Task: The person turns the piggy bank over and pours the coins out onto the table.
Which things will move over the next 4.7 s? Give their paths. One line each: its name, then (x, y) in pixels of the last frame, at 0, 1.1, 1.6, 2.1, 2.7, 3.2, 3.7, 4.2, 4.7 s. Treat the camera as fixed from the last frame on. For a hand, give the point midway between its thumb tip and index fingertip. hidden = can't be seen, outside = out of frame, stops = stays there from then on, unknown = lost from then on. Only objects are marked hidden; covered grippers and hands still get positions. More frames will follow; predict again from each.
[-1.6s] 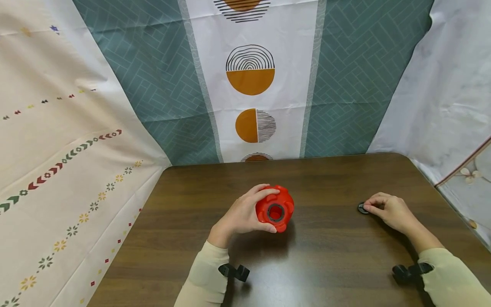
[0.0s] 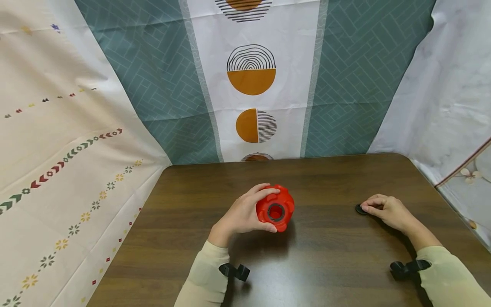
red piggy bank: (275, 208) (272, 197) (275, 195) (278, 195) (278, 195) (277, 196) (277, 191) stops
left hand: (277, 210) (273, 200) (275, 198) (276, 197) (270, 190) (269, 189) (269, 189) (269, 190) (268, 185)
right hand: (361, 208) (289, 188) (282, 189) (284, 188) (283, 189) (281, 191) (282, 188) (283, 189) (280, 192)

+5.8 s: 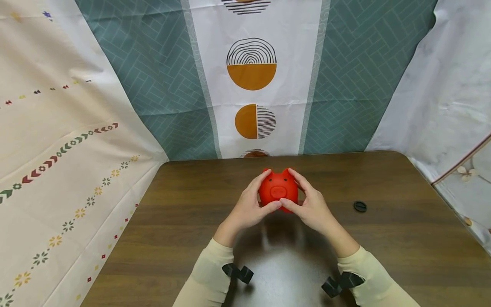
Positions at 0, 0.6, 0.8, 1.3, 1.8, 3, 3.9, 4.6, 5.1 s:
red piggy bank: (278, 190) (279, 189) (279, 188) (279, 191) (279, 185) (278, 194) (279, 181) (279, 179) (277, 190)

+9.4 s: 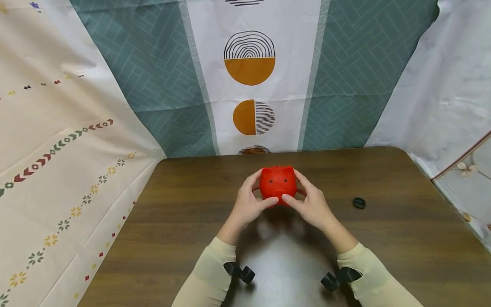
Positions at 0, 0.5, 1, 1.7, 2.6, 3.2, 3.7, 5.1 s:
red piggy bank: (278, 185) (278, 184) (279, 177) (281, 171) (279, 181) (280, 176) (279, 183) (278, 184)

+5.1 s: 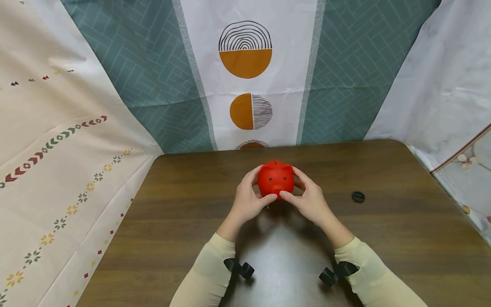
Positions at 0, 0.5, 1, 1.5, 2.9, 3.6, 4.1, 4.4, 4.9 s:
red piggy bank: (275, 180) (277, 178) (278, 169) (276, 179) stops

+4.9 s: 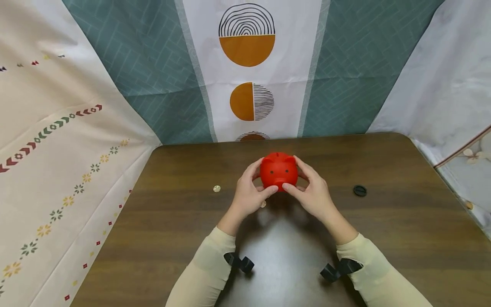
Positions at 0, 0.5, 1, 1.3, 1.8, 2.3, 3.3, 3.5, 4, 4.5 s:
red piggy bank: (278, 171) (280, 159) (279, 169) (281, 159) (279, 168) (278, 165) (279, 165) (281, 159) (278, 174) (280, 166)

